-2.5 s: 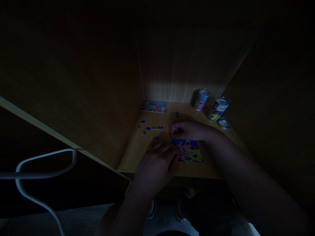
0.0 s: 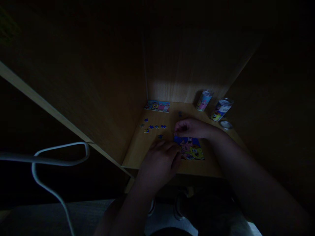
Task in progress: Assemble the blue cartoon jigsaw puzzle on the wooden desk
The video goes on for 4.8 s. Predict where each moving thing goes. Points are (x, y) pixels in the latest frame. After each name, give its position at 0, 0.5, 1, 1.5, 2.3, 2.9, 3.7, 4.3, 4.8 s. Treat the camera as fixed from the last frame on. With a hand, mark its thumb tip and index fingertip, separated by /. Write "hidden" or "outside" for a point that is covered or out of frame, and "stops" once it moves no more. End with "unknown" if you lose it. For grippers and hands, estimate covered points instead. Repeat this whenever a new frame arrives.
right hand: (175, 137)/(177, 136) (176, 142)/(177, 140) (175, 138)/(176, 140) (174, 130)/(176, 133) (176, 126)/(177, 130) stops

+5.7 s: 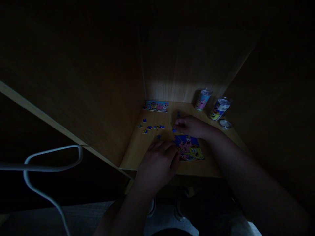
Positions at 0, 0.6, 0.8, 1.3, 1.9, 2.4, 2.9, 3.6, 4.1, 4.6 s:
left hand: (178, 156)/(180, 154) (178, 156)/(180, 155) (178, 156)/(180, 155) (178, 156)/(180, 155) (177, 155)/(180, 153) (178, 155)/(181, 153) (173, 147)/(169, 145) (178, 153)/(177, 154) (180, 155)/(179, 156) (178, 153)/(177, 156)
right hand: (174, 128)/(175, 131) (174, 128)/(175, 131) (174, 128)/(175, 131) (174, 128)/(176, 131) (174, 125)/(176, 127) (173, 123)/(176, 126) (171, 136)/(174, 138) (174, 124)/(177, 127) (172, 130)/(176, 132) (171, 135)/(175, 137)

